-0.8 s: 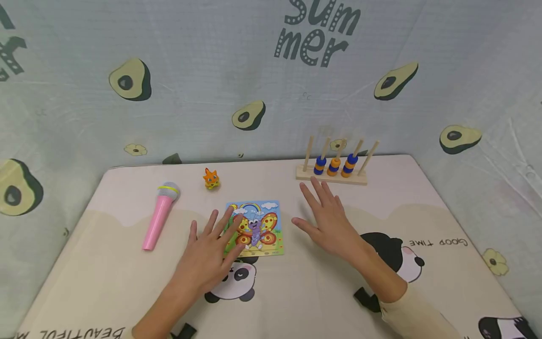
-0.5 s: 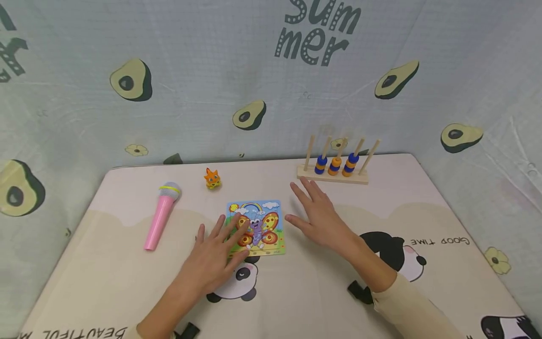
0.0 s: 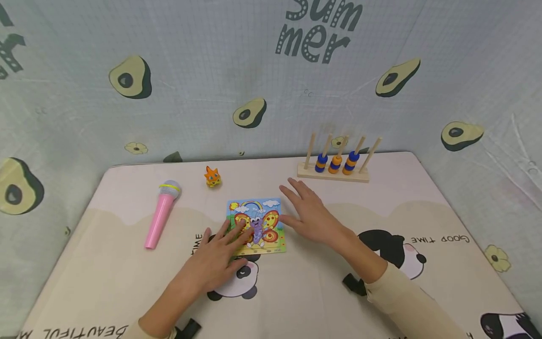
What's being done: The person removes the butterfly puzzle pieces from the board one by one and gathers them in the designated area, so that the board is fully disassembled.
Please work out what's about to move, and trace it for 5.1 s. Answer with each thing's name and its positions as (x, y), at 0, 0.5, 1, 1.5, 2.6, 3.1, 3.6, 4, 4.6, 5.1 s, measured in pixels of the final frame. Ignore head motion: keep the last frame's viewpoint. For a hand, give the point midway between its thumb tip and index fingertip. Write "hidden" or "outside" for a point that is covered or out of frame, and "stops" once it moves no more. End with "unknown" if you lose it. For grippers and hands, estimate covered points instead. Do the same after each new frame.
puzzle piece with sun: (239, 208) (239, 208) (239, 208) (238, 208) (238, 208) (239, 207) (239, 207) (246, 205) (266, 200) (284, 198)
right hand: (276, 202) (263, 205) (245, 207) (237, 206) (233, 210) (233, 210) (234, 210) (240, 208) (260, 203) (279, 200)

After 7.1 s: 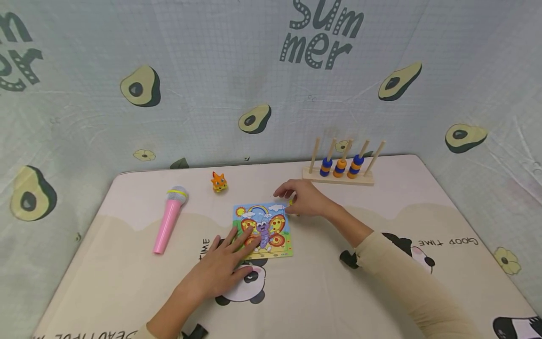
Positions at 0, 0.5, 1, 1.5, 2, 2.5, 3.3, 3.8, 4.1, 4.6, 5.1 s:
puzzle piece with rainbow: (259, 211) (259, 211) (258, 212) (258, 212) (258, 213) (258, 213) (261, 210) (275, 207) (283, 205) (300, 200) (309, 200)
right hand: (276, 204) (258, 210) (254, 213) (254, 213) (254, 214) (255, 215) (259, 210) (272, 208) (281, 205) (296, 200) (305, 200)

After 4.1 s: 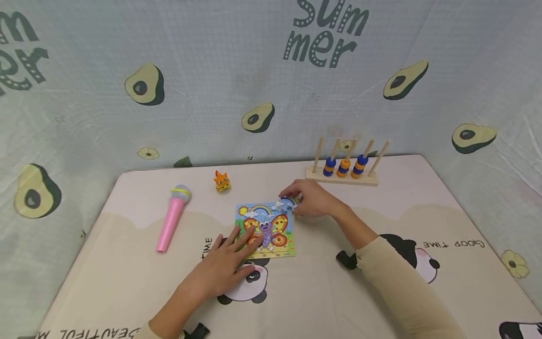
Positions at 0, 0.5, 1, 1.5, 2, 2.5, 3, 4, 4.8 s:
puzzle piece with rainbow: (286, 204) (303, 200) (312, 200) (314, 200) (317, 202) (318, 203) (319, 203) hidden hidden
right hand: (284, 205) (299, 200) (308, 200) (312, 200) (316, 202) (317, 202) (317, 203) (304, 203) (275, 210)

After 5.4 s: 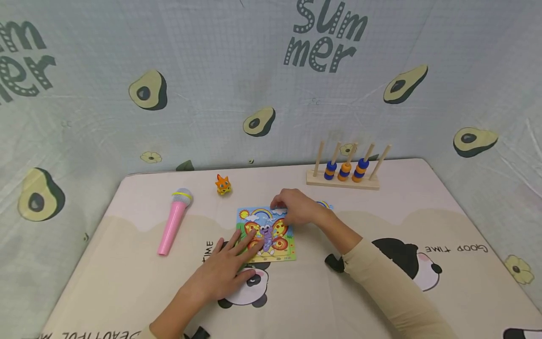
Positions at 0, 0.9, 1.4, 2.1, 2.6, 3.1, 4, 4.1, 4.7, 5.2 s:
puzzle piece with cloud and wing tip: (279, 214) (280, 213) (279, 213) (288, 210) (302, 207) (314, 205) (331, 201) (333, 200) (340, 204) (341, 206)
right hand: (273, 217) (271, 217) (272, 216) (283, 210) (296, 206) (309, 203) (328, 198) (330, 198) (338, 201) (337, 205)

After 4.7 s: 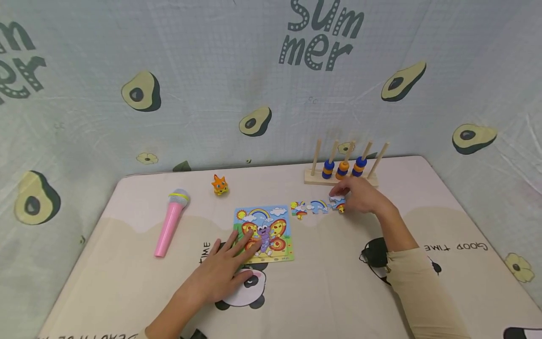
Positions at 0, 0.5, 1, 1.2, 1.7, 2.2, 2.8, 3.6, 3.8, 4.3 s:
right hand: (335, 201) (335, 205) (334, 206) (335, 206) (335, 206) (328, 204) (301, 213) (252, 224) (245, 228) (242, 234)

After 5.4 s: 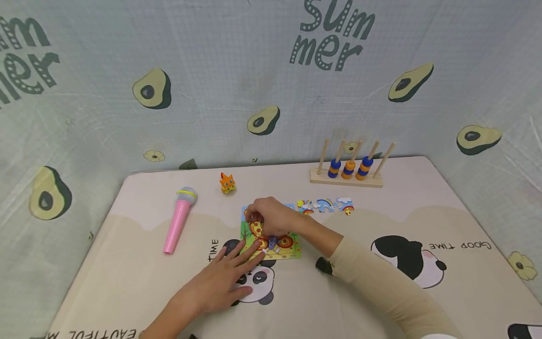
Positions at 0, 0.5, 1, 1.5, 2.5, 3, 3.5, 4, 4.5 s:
puzzle piece with wing and greenery: (253, 228) (253, 228) (259, 227) (274, 224) (305, 224) (309, 225) stops
right hand: (251, 230) (249, 230) (255, 226) (268, 224) (302, 222) (307, 223) (307, 223) (308, 223) (297, 221)

